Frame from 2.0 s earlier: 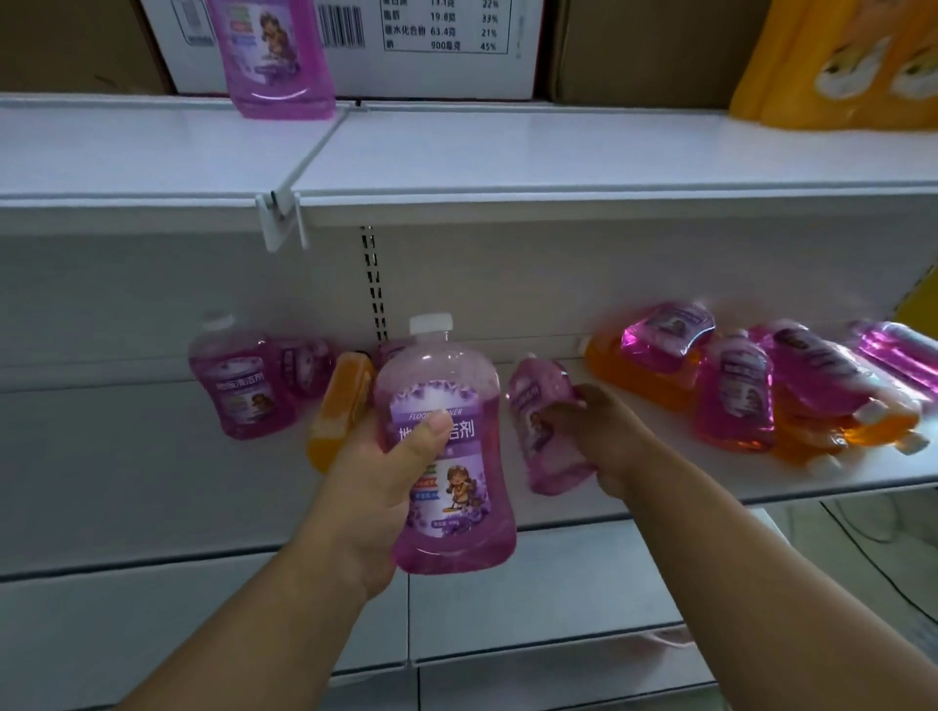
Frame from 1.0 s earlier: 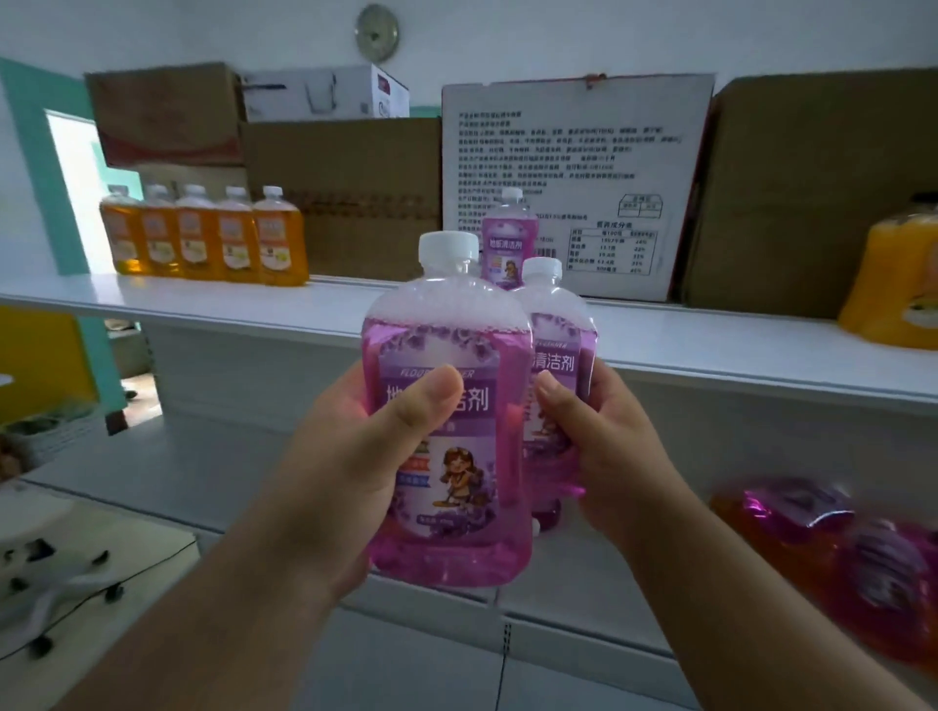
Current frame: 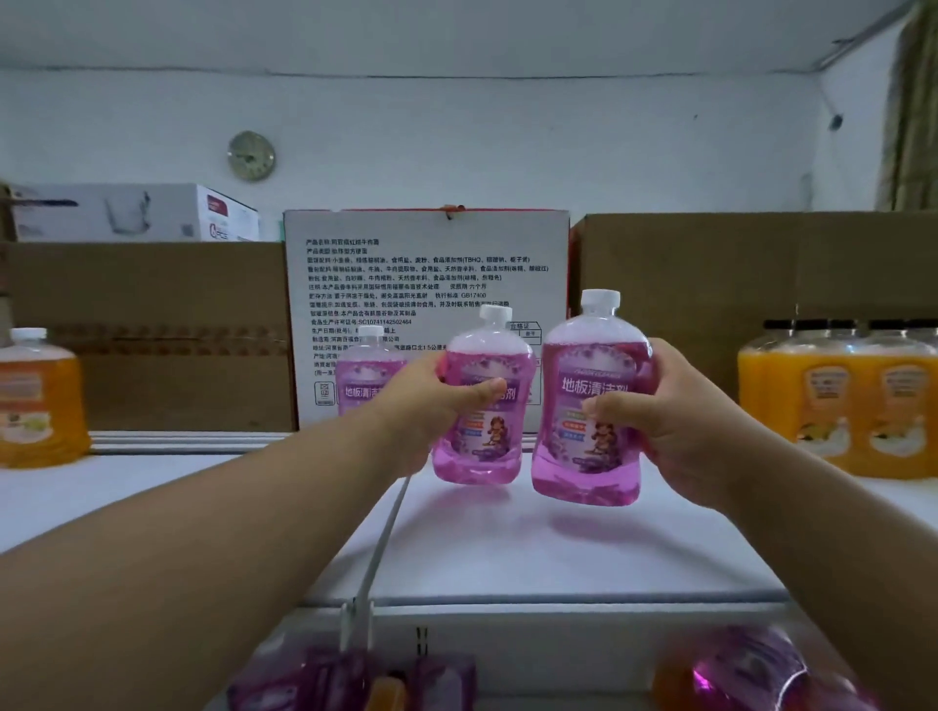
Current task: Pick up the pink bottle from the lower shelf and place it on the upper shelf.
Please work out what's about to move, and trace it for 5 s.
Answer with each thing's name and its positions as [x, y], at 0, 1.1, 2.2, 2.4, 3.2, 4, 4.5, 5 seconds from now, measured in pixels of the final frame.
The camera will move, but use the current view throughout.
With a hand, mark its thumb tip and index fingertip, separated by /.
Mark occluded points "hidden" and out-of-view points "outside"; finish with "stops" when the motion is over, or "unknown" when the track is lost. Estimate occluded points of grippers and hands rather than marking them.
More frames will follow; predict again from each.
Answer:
pink floor cleaner bottle: [485, 400] [449, 406] stops
pink floor cleaner bottle: [592, 403] [544, 411] [516, 397] [515, 396] [514, 410] stops
orange bottle with black cap: [387, 693] [387, 693] [387, 693] [387, 693] [387, 693] [387, 693] outside outside
left hand: [506, 393]/[493, 380] [452, 394]/[468, 317] [475, 504]/[463, 492] [473, 504]/[462, 494] outside outside outside outside
right hand: [578, 412]/[587, 355] [533, 421]/[550, 358] [511, 403]/[525, 353] [508, 405]/[535, 339] outside/[492, 640] outside outside/[403, 707] outside/[350, 707]

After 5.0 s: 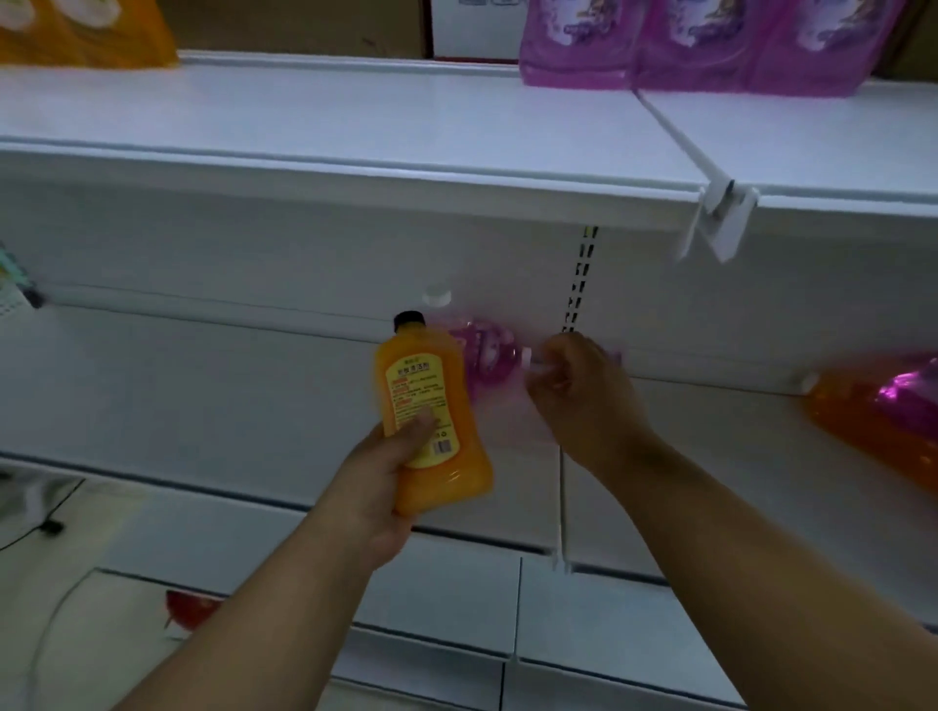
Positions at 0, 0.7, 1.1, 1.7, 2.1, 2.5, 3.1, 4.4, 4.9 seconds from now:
orange bottle with black cap: [429, 415] [318, 432] [378, 445] [884, 448] outside outside outside outside outside
pink floor cleaner bottle: [438, 312] [430, 411] [575, 522] hidden hidden hidden outside hidden outside
left hand: [445, 430]/[443, 406] [295, 470]/[307, 428] [367, 529]/[373, 455] unknown
right hand: [530, 378]/[533, 363] [409, 426]/[421, 378] [553, 533]/[571, 457] unknown

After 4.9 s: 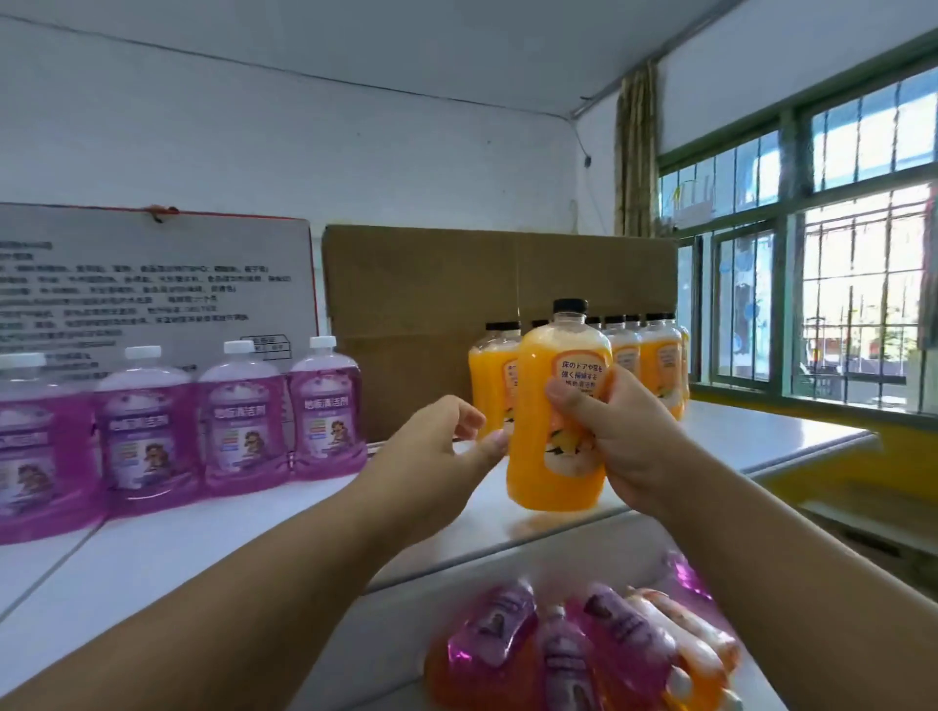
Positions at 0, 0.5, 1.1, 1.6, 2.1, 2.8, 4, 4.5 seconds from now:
orange bottle with black cap: [560, 410] [760, 362] [751, 363] [722, 370] [685, 367] [684, 366] [703, 374] [703, 374]
left hand: [509, 428]/[492, 427] [749, 415]/[678, 378] [757, 419]/[706, 391] [768, 429]/[712, 447] [772, 429]/[722, 441] [770, 430]/[723, 445] [822, 674]/[768, 654] [679, 623]/[626, 619]
right hand: [544, 385]/[548, 369] [767, 347]/[753, 327] [749, 352]/[743, 336] [728, 382]/[714, 350] [692, 377]/[686, 363] [696, 374]/[699, 367] [867, 602]/[832, 544] [787, 586]/[761, 549]

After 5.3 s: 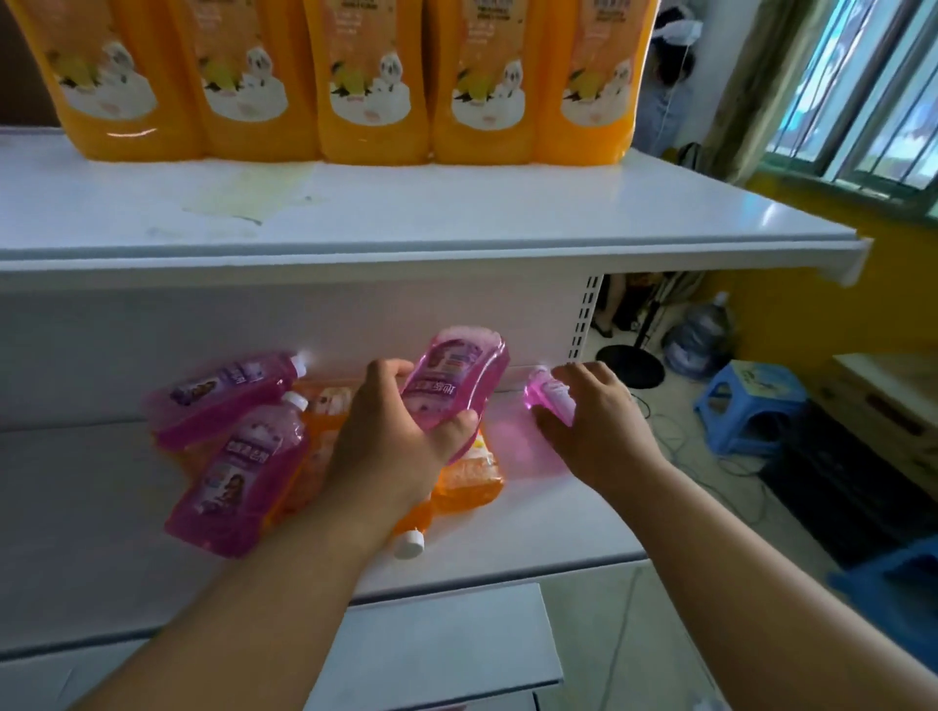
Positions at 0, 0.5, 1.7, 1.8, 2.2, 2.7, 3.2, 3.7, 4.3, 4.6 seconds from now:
pink floor cleaner bottle: [450, 384] [483, 395] outside outside hidden hidden hidden hidden outside outside
pink floor cleaner bottle: [551, 396] [541, 399] [262, 511] [135, 546] outside outside outside outside [111, 71] [142, 102]
left hand: [476, 412]/[418, 369] [494, 397]/[458, 385] outside outside unknown
right hand: [536, 410]/[553, 373] [552, 425]/[552, 387] [93, 592]/[126, 564] outside outside outside unknown

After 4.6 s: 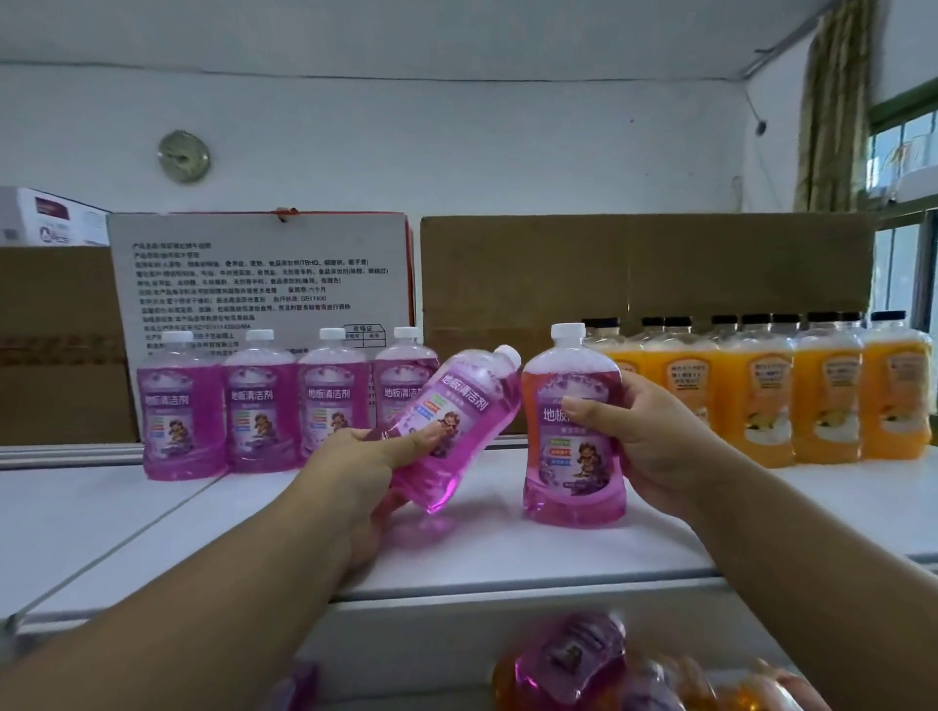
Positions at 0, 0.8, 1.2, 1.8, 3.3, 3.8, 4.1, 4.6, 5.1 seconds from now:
pink floor cleaner bottle: [451, 428] [450, 427] [464, 423] [479, 401] [507, 398] stops
pink floor cleaner bottle: [573, 428] [570, 429] [569, 429] [564, 429] [327, 432] [196, 427] [186, 421] [183, 419] [155, 419]
left hand: [442, 439]/[425, 438] [458, 474]/[434, 441] [470, 437]/[461, 312] [493, 406]/[488, 312] [107, 549]/[152, 494] [87, 542]/[101, 496] [79, 544]/[100, 495] [89, 539]/[98, 495] [79, 527]/[92, 496]
right hand: [563, 408]/[558, 382] [552, 411]/[560, 377] [553, 414]/[572, 349] [552, 410]/[567, 344] [269, 422]/[315, 360] [120, 416]/[179, 371] [110, 414]/[179, 363] [115, 434]/[184, 357] [94, 440]/[159, 358]

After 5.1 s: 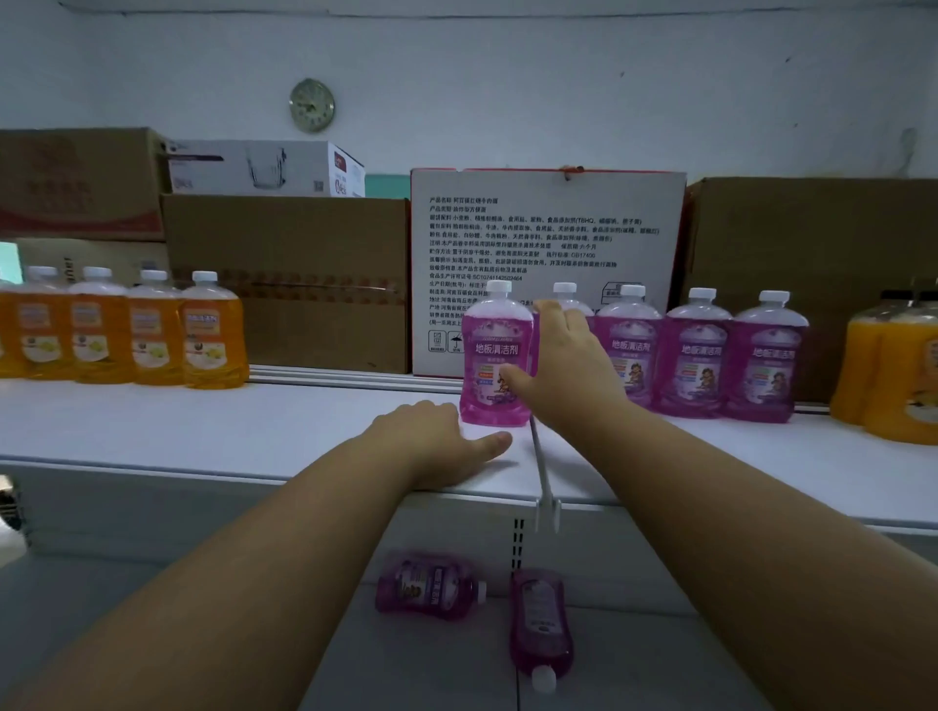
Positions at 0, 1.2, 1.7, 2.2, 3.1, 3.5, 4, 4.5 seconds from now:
pink floor cleaner bottle: [497, 356] [495, 403] stops
pink floor cleaner bottle: [429, 588] [429, 588] [440, 589] [437, 596] outside outside outside outside
pink floor cleaner bottle: [541, 627] [541, 627] [541, 627] [535, 628] [584, 665] [583, 691] outside outside
left hand: [510, 437]/[460, 414] [474, 662]/[464, 615] [440, 596]/[428, 561] [445, 636]/[419, 619] outside/[454, 694] outside/[451, 687] outside outside
right hand: [501, 369]/[538, 304] [522, 673]/[532, 605] [521, 635]/[512, 597] [549, 629]/[519, 599] [566, 708]/[560, 623] [553, 689]/[528, 656] outside outside

